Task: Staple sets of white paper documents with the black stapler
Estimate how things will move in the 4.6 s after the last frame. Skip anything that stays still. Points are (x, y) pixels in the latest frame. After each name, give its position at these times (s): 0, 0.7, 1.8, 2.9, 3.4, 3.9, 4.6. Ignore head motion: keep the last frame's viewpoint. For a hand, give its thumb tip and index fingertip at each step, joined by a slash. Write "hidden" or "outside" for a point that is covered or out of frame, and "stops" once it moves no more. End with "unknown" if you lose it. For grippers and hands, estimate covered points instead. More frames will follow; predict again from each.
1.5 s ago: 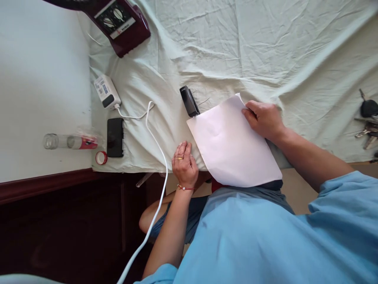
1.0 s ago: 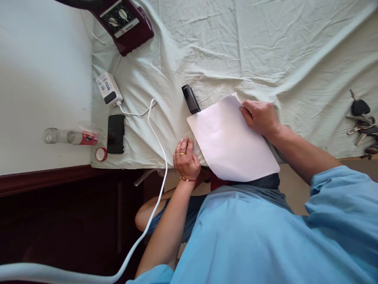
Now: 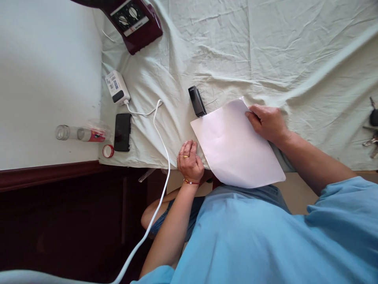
stack of white paper sheets: (237, 146) (236, 146) (236, 145) (236, 132) stops
left hand: (195, 155)/(196, 142) (195, 155)/(196, 142) (194, 155)/(196, 142) (205, 143)/(204, 146) (206, 143)/(201, 150) (204, 145)/(196, 143) (204, 146)/(199, 142)
right hand: (247, 115)/(252, 119) (246, 115)/(253, 119) (246, 114)/(255, 118) (251, 104)/(258, 112) (246, 112)/(254, 113) (252, 105)/(256, 106) (254, 102)/(259, 103)

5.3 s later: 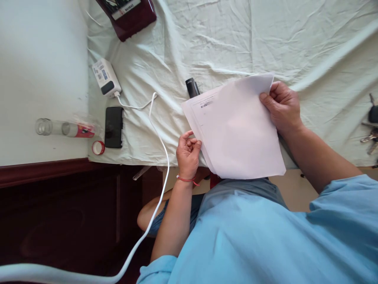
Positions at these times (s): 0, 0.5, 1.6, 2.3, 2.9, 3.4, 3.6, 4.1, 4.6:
left hand: (202, 140)/(194, 135) (203, 139)/(202, 135) (203, 139)/(196, 140) (201, 139)/(198, 132) (202, 138)/(201, 136) (203, 140)/(200, 144) (203, 140)/(196, 140) (202, 142)/(199, 130) (204, 142)/(199, 131)
right hand: (259, 95)/(263, 95) (261, 93)/(263, 95) (257, 94)/(266, 102) (258, 93)/(263, 100) (260, 91)/(264, 98) (259, 95)/(263, 100) (261, 96)/(264, 101) (255, 94)/(259, 104) (251, 98)/(254, 103)

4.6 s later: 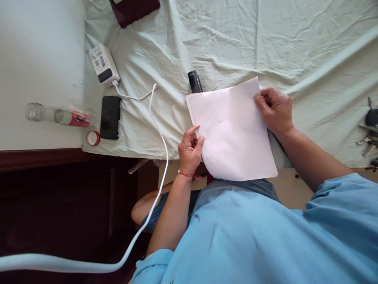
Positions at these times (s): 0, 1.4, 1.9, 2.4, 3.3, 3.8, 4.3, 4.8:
stack of white paper sheets: (233, 131) (233, 128) (236, 142) (241, 138) (237, 131) (236, 137) (230, 129) (233, 127)
left hand: (204, 137)/(199, 126) (202, 128)/(202, 128) (190, 119)/(189, 112) (196, 123)/(198, 122) (194, 111)/(196, 96) (190, 118)/(179, 107) (201, 139)/(199, 145) (205, 141)/(202, 148)
right hand: (254, 95)/(256, 100) (254, 99)/(249, 106) (241, 115)/(246, 121) (243, 107)/(249, 116) (249, 95)/(257, 106) (247, 105)/(247, 112) (251, 99)/(246, 101) (250, 97)/(249, 97)

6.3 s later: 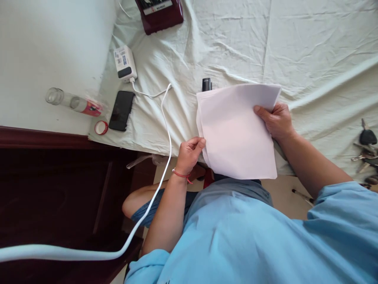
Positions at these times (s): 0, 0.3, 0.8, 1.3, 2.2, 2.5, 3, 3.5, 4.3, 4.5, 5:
left hand: (208, 139)/(206, 147) (209, 140)/(205, 144) (205, 138)/(197, 137) (205, 138)/(197, 138) (205, 141)/(205, 142) (206, 143)/(208, 143) (210, 141)/(205, 144) (207, 138)/(197, 137) (204, 136)/(203, 138) (207, 138)/(202, 141) (205, 137)/(198, 139)
right hand: (253, 108)/(255, 111) (255, 106)/(256, 103) (256, 104)/(257, 102) (260, 103)/(260, 101) (259, 102)/(258, 102) (259, 102)/(258, 103) (259, 100)/(264, 105) (261, 97)/(269, 105) (261, 99)/(261, 103) (260, 99)/(262, 106) (264, 95)/(270, 104)

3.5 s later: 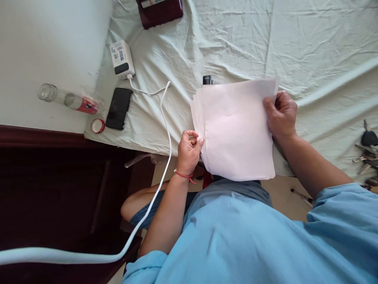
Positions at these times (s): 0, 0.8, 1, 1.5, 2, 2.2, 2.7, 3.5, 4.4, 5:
stack of white paper sheets: (236, 129) (234, 128) (233, 129) (234, 130) (234, 132) (235, 133) (228, 127) (233, 124) (243, 139) (244, 136)
left hand: (206, 138)/(196, 136) (204, 136)/(203, 137) (207, 137)/(201, 140) (205, 136)/(198, 138) (206, 138)/(204, 132) (208, 138)/(207, 141) (203, 137)/(201, 143) (209, 127)/(207, 125) (199, 121)/(200, 118) (195, 117)/(196, 97)
right hand: (263, 96)/(271, 104) (263, 98)/(263, 102) (262, 98)/(264, 105) (266, 93)/(271, 103) (261, 97)/(267, 105) (261, 97)/(266, 105) (262, 99)/(262, 95) (252, 111)/(250, 121) (249, 112)/(257, 122) (255, 107)/(260, 116)

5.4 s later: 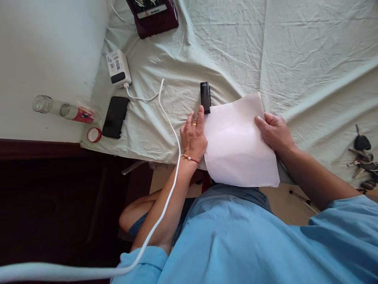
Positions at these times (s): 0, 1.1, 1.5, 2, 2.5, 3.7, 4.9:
left hand: (198, 130)/(202, 108) (123, 125)/(95, 112) (124, 121)/(99, 114) (124, 119)/(104, 110) unknown

